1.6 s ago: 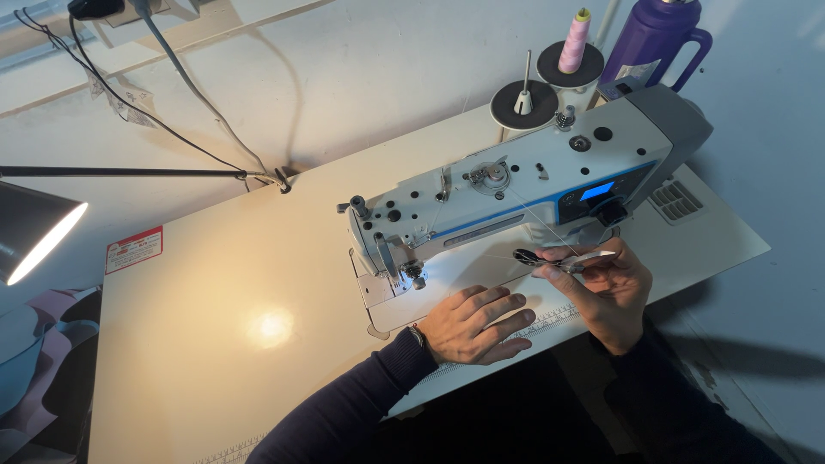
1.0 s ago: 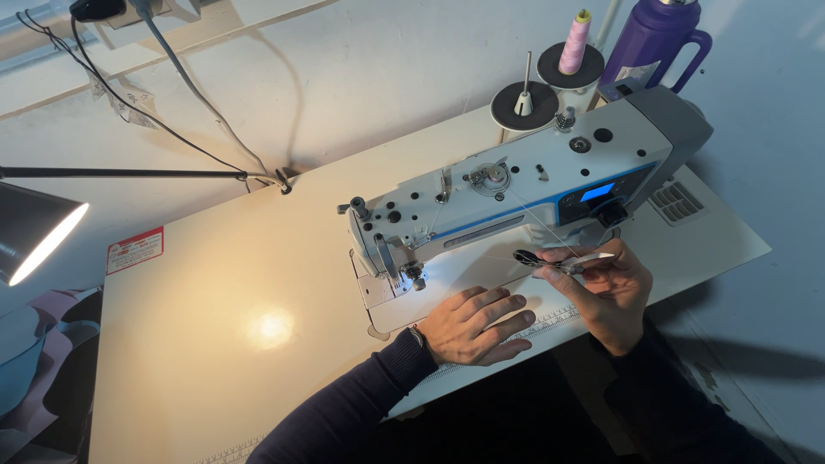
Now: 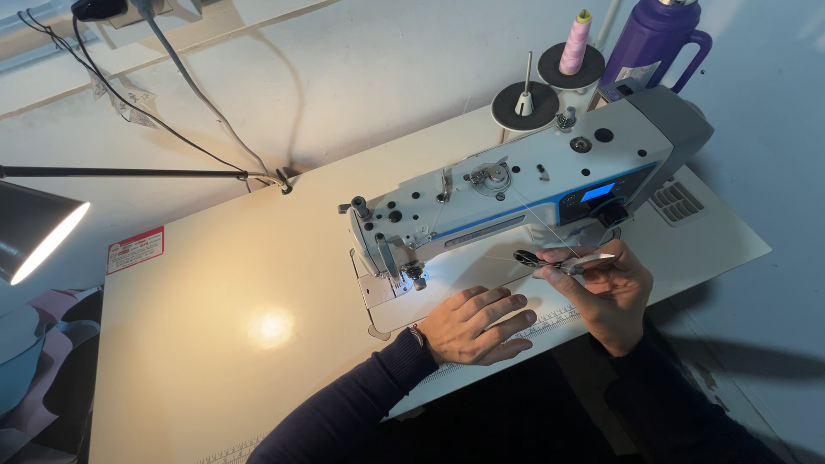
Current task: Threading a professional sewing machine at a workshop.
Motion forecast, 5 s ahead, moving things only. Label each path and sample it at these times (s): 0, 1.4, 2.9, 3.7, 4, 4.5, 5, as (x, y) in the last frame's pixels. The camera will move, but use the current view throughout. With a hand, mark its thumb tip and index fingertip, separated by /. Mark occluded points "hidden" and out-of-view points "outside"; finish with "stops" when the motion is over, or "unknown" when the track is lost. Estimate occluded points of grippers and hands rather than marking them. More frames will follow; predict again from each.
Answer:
left hand: (527, 343)/(530, 314) (522, 328)/(518, 291) (517, 326)/(514, 291) (516, 326)/(508, 291) (515, 328)/(508, 292) (517, 328)/(513, 296) (517, 326)/(515, 294)

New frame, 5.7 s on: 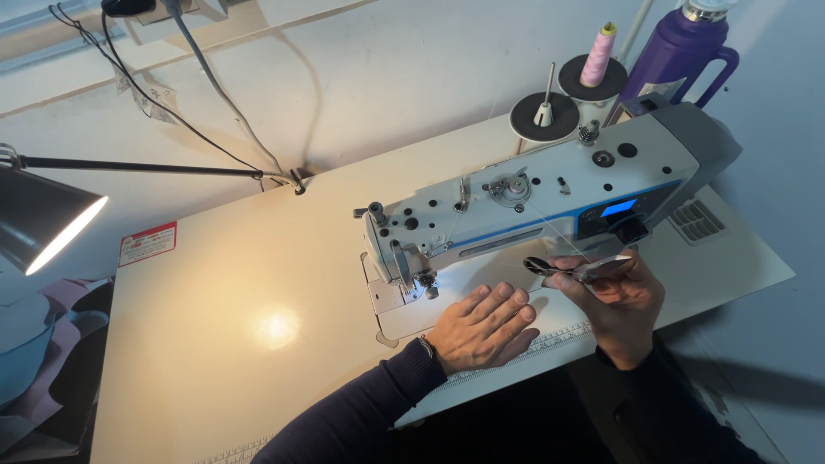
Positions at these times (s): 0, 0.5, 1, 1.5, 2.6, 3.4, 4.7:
black-handled scissors: (575, 272) (581, 271) (584, 270) (588, 269) (592, 268) (592, 270) (601, 268)
right hand: (564, 280)/(586, 270) (569, 280)/(593, 271) (573, 278)/(596, 267) (578, 277)/(598, 263) (581, 274)/(607, 265) stops

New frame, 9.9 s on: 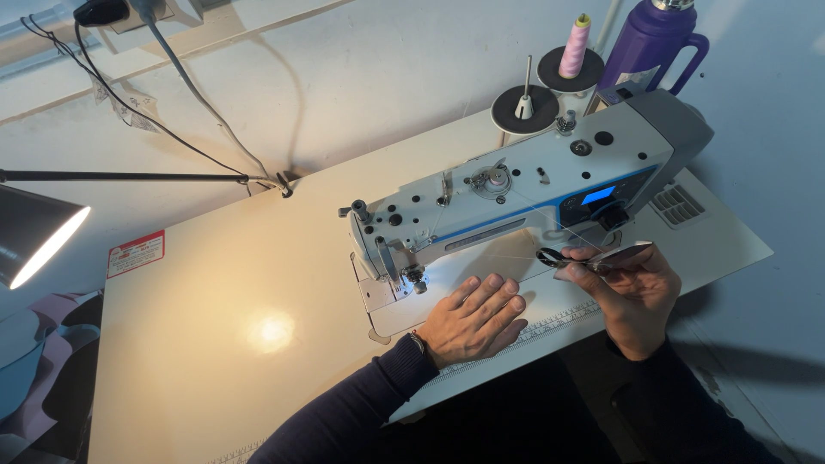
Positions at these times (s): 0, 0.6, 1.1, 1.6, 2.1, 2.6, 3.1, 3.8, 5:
black-handled scissors: (590, 263) (593, 263) (592, 262) (594, 261) (593, 262) (584, 262) (574, 269) stops
right hand: (578, 268)/(602, 260) (580, 266)/(604, 258) (582, 266)/(609, 261) (583, 267)/(610, 260) (582, 265)/(609, 260) (575, 267)/(601, 263) (564, 272)/(584, 268) (564, 275)/(585, 269) (567, 276)/(592, 270)

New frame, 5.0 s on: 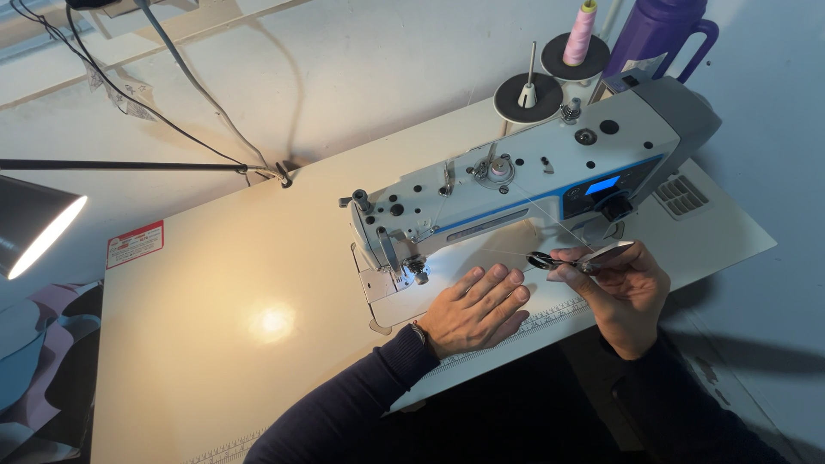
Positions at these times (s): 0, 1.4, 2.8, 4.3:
black-handled scissors: (579, 263) (532, 279) (569, 311) (559, 281)
thin pink thread strand: (557, 224) (517, 238) hidden (412, 286)
left hand: (521, 319)/(522, 286) (549, 348)/(544, 322) (516, 357)/(520, 330) (481, 359)/(474, 351)
right hand: (570, 269)/(596, 264) (569, 300)/(570, 288) (602, 349)/(597, 343) (434, 279)/(428, 286)

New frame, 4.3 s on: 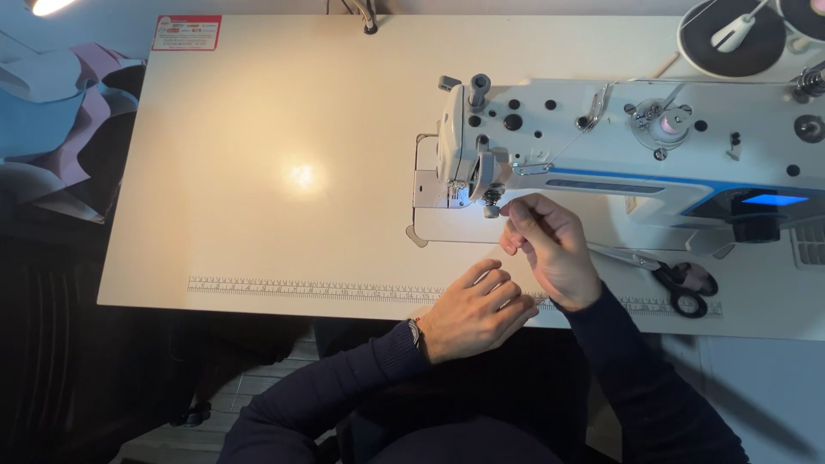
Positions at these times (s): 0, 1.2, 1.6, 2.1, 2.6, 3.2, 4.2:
thin pink thread strand: (503, 211) (454, 225) (522, 207) (435, 257) (465, 238) (456, 224) (495, 176)
left hand: (530, 313)/(525, 302) (516, 362)/(514, 346) (511, 369)/(515, 358) (426, 224)/(424, 227) (470, 218)/(476, 221) (455, 204)/(456, 209) (469, 195)/(464, 193)
right hand: (518, 211)/(506, 215) (467, 231)/(457, 237) (551, 215)/(532, 214) (454, 268)/(447, 264) (468, 272)/(465, 274) (473, 269)/(469, 269) (528, 189)/(529, 171)

